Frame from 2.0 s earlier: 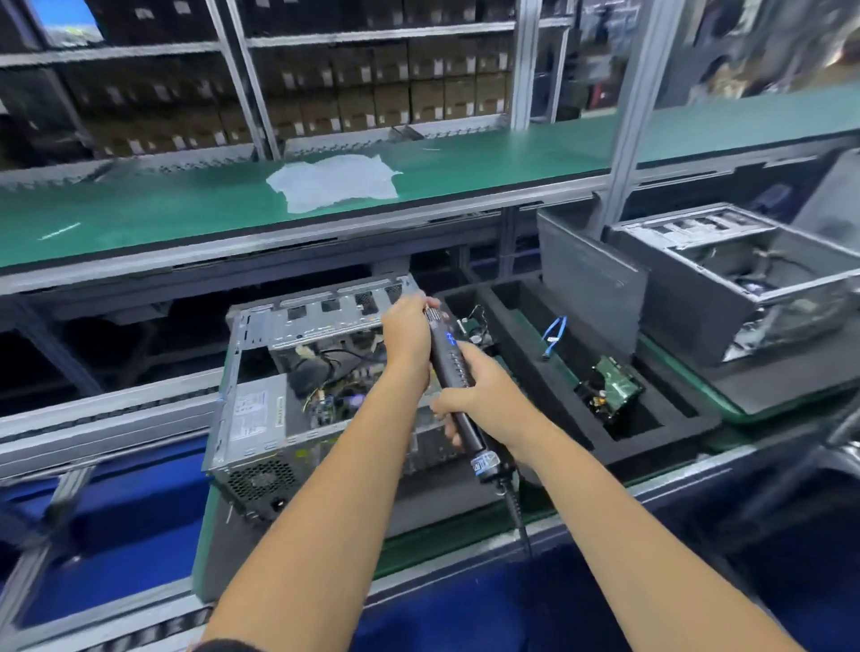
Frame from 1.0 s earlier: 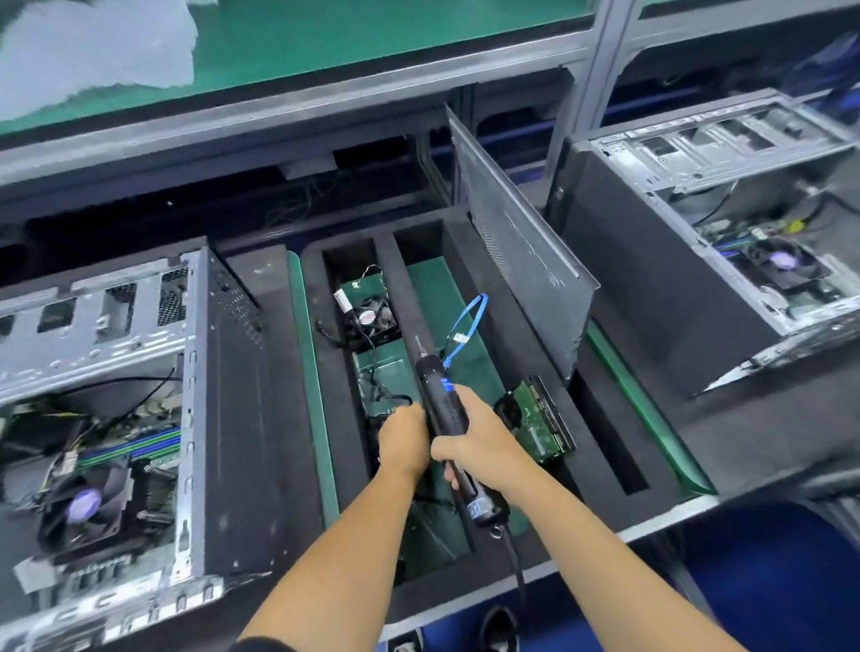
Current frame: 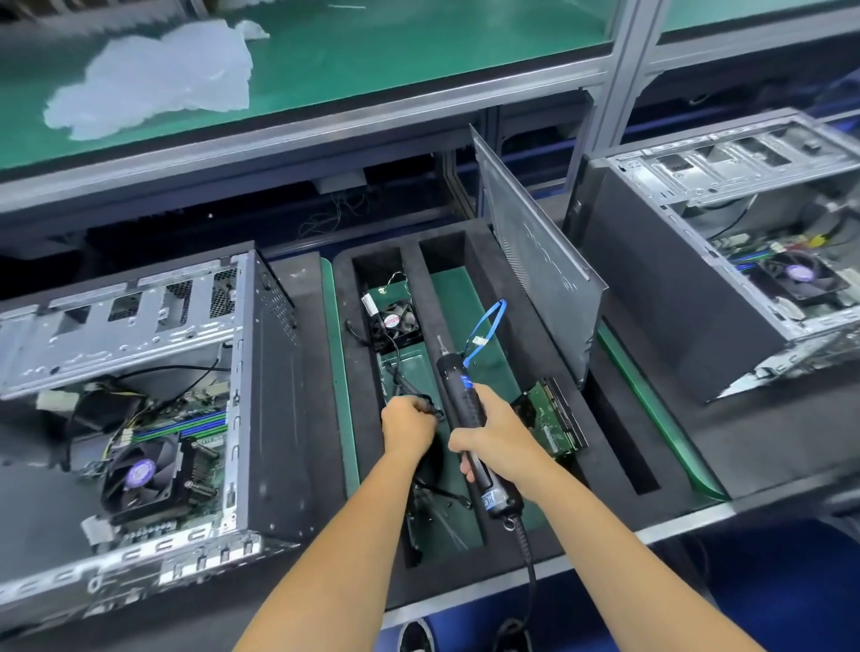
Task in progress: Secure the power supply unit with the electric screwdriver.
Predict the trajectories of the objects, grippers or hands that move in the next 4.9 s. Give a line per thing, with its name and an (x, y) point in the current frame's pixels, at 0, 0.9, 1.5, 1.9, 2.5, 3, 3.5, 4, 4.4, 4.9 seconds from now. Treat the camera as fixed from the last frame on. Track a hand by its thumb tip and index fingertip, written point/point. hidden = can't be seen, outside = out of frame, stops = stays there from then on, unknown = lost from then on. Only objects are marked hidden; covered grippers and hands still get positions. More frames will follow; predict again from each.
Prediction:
black electric screwdriver: (476, 433) (431, 430) (324, 486) outside outside outside outside outside outside outside
left hand: (425, 420)/(436, 413) (378, 307)/(383, 311) (266, 338)/(266, 342) outside outside outside outside outside outside outside
right hand: (451, 442)/(449, 394) (407, 453)/(399, 373) (279, 525)/(296, 409) outside outside outside outside outside outside outside

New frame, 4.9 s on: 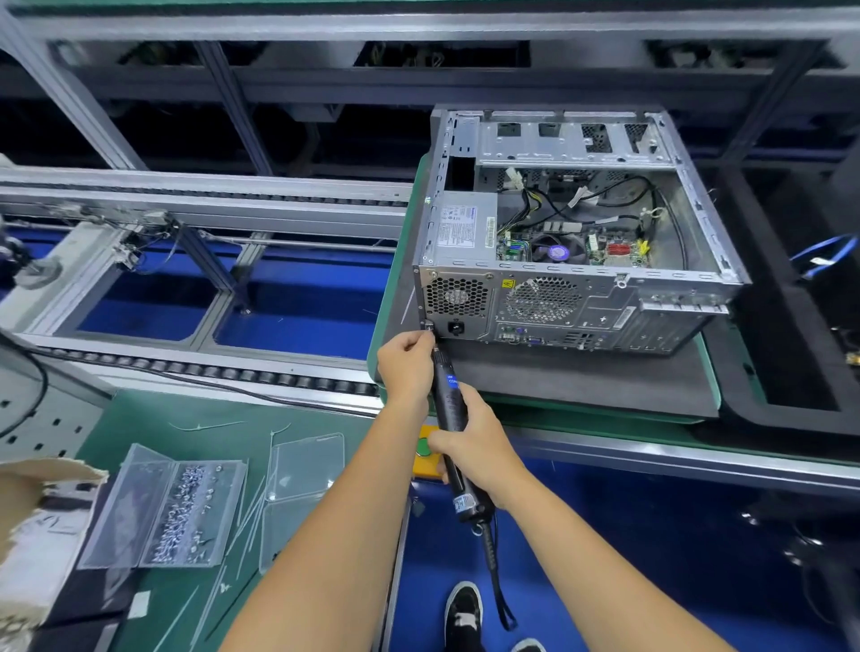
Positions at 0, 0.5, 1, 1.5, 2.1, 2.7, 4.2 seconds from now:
black electric screwdriver: (457, 436) (447, 431) (439, 427) (447, 428) (494, 402) (714, 272) (835, 290)
left hand: (428, 332)/(435, 332) (426, 329)/(435, 331) (421, 341)/(431, 331) (423, 337)/(433, 332) (436, 285)/(456, 305) (680, 84)/(723, 126) (725, 327)/(723, 323)
right hand: (428, 441)/(433, 390) (414, 432)/(426, 389) (409, 428)/(421, 389) (413, 432)/(427, 391) (465, 419)/(463, 346) (673, 273)/(687, 198) (816, 291)/(818, 255)

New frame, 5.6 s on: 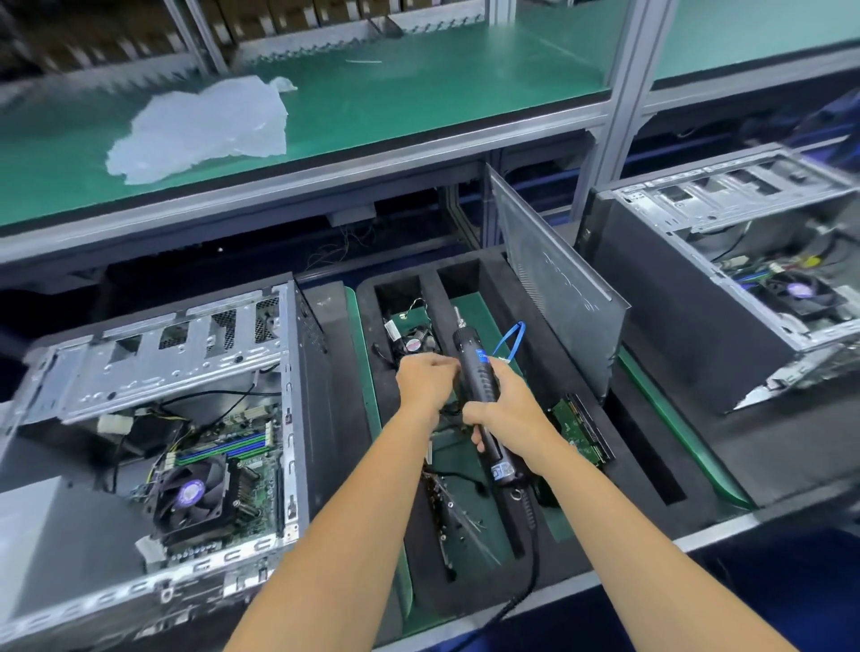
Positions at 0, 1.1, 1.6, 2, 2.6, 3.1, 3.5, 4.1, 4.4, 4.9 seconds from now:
black electric screwdriver: (486, 406) (320, 501) outside outside outside outside outside outside outside outside
left hand: (452, 368)/(461, 366) (256, 338)/(259, 344) (63, 639)/outside outside outside outside outside outside outside outside
right hand: (466, 411)/(466, 364) (277, 531)/(304, 407) outside outside outside outside outside outside outside outside

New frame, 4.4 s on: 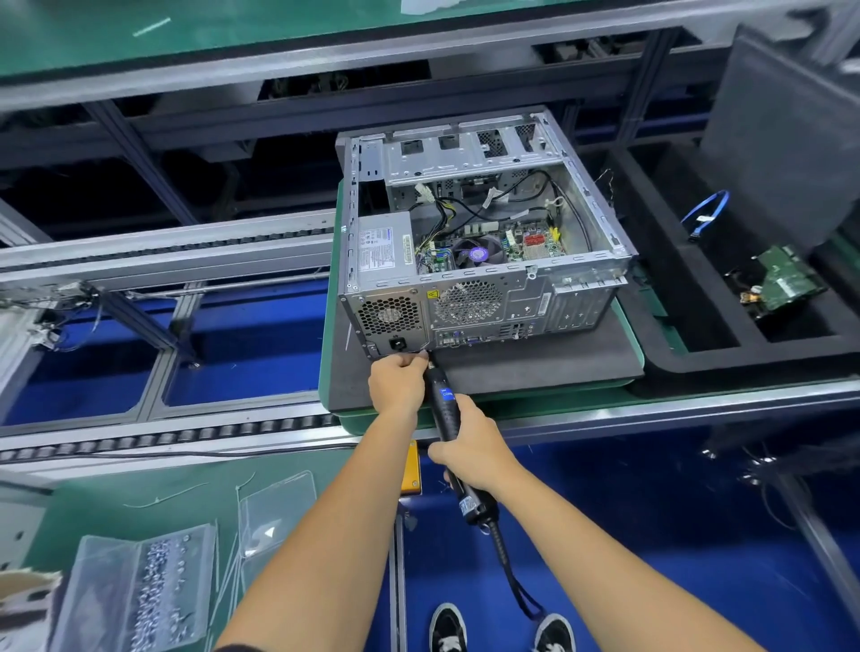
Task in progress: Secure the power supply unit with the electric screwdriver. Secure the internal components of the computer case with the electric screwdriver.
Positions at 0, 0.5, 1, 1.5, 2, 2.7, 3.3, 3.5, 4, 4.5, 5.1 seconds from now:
black electric screwdriver: (457, 444) (453, 444) (460, 441) (477, 436) (484, 426) (518, 221) (780, 165) (770, 184) (716, 235) (699, 247) (700, 219)
small black case fan: (603, 201) (603, 201) (603, 201) (603, 201) (603, 201) (603, 201) (603, 201) (603, 201) (603, 201) (607, 197) (615, 182)
left hand: (422, 348)/(426, 359) (414, 366)/(421, 363) (415, 359)/(419, 364) (419, 347)/(411, 364) (413, 363)/(414, 367) (452, 161)/(458, 179) (716, 161)/(733, 156) (684, 181)/(695, 182) (647, 223)/(646, 226) (619, 212)/(618, 204) (623, 163)/(612, 177)
right hand: (428, 452)/(440, 405) (424, 452)/(442, 417) (433, 451)/(446, 419) (456, 451)/(462, 420) (467, 443)/(459, 400) (483, 241)/(483, 187) (753, 166)/(757, 131) (753, 172)/(761, 141) (701, 229)/(699, 218) (685, 235)/(690, 218) (684, 211)/(684, 204)

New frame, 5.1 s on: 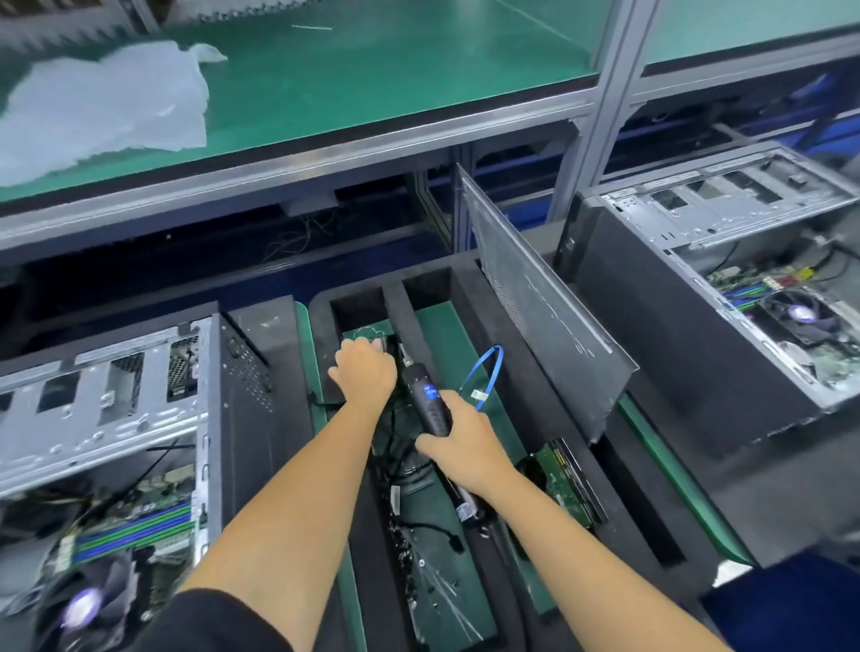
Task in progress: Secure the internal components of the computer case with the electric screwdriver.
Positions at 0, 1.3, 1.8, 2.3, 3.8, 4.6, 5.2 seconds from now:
black electric screwdriver: (445, 444) outside outside outside (86, 619) (195, 553) (447, 482)
small black case fan: (370, 358) outside outside outside outside outside outside
left hand: (369, 339)/(367, 349) outside outside outside outside (65, 581)/(50, 611) (381, 437)/(380, 444)
right hand: (420, 440)/(427, 417) outside outside outside outside/(46, 589) (138, 560)/(159, 534) (416, 476)/(425, 465)

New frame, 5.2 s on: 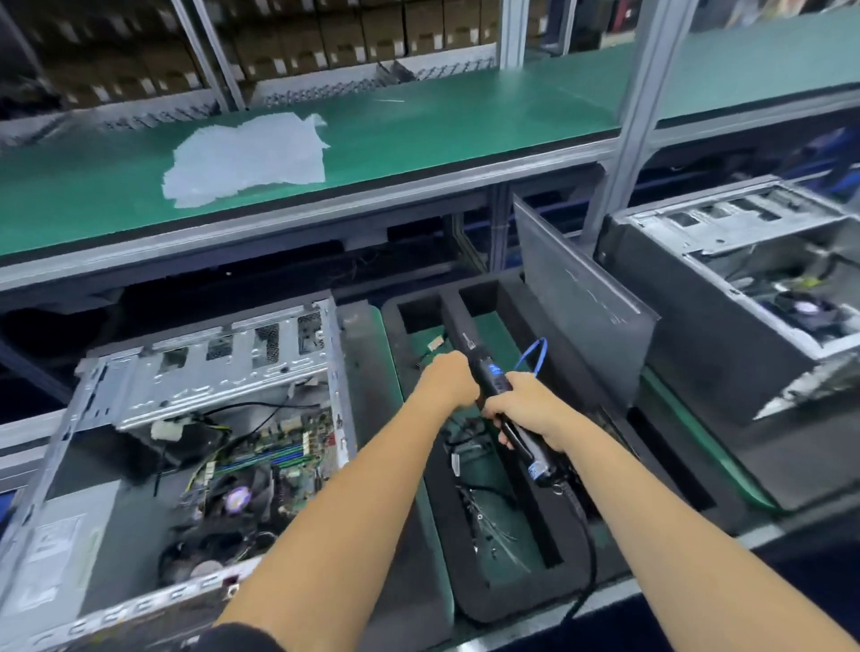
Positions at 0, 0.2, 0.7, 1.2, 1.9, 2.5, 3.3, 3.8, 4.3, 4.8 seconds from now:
black electric screwdriver: (513, 414) (521, 427) (516, 453) (516, 455) (517, 452) (518, 453) (520, 453) (517, 452) (523, 447) (493, 360)
left hand: (459, 384)/(460, 387) (472, 420)/(468, 415) (479, 472)/(478, 465) (478, 486)/(479, 481) (479, 495)/(483, 481) (482, 503)/(491, 483) (486, 488)/(491, 478) (488, 495)/(494, 488) (494, 484)/(509, 483) (436, 292)/(449, 286)
right hand: (489, 410)/(496, 401) (498, 424)/(505, 414) (491, 453)/(499, 438) (494, 456)/(502, 444) (496, 453)/(503, 442) (496, 452)/(501, 442) (496, 452)/(501, 442) (496, 452)/(499, 439) (497, 446)/(505, 439) (463, 362)/(463, 333)

